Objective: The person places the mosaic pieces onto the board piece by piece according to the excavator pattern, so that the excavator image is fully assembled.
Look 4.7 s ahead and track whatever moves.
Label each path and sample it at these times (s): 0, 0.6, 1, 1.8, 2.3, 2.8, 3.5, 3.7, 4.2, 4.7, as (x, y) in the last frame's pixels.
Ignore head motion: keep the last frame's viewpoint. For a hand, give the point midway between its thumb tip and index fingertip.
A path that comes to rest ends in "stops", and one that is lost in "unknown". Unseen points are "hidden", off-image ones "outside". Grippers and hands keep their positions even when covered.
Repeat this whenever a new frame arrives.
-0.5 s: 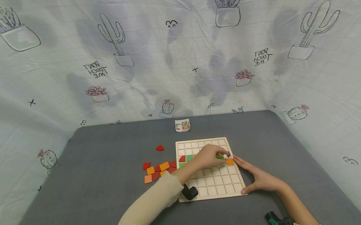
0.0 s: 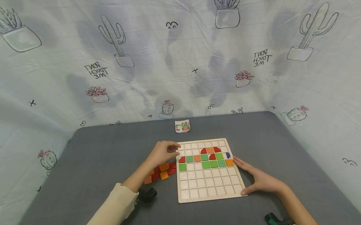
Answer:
red quarter-circle tile: (160, 149) (160, 148) (160, 152) (186, 163) (206, 179) (211, 181) stops
left hand: (178, 152) (161, 150) (161, 152) (189, 165) (210, 182) (213, 182) (199, 175) (182, 169) (146, 172) (145, 163)

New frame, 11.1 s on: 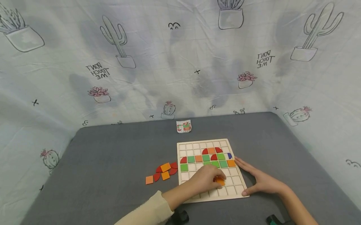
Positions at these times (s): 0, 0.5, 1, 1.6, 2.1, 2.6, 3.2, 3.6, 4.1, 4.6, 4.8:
salmon square tile: (149, 180) (149, 180) (149, 180) (149, 180) (149, 180) (149, 180) (149, 179) (148, 178) (146, 180) (162, 173) (174, 170)
left hand: (223, 185) (223, 185) (220, 180) (161, 171) (151, 178) (152, 181) (154, 180) (154, 179) (150, 181) (165, 175) (178, 171)

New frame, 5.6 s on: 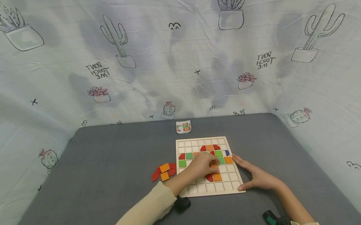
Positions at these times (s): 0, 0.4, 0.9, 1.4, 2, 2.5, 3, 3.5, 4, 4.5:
orange square tile: (165, 167) (165, 167) (165, 167) (165, 167) (164, 165) (165, 166) (181, 168) stops
left hand: (219, 169) (221, 169) (191, 163) (167, 164) (165, 168) (168, 169) (183, 170) (184, 171) (184, 170) (161, 166)

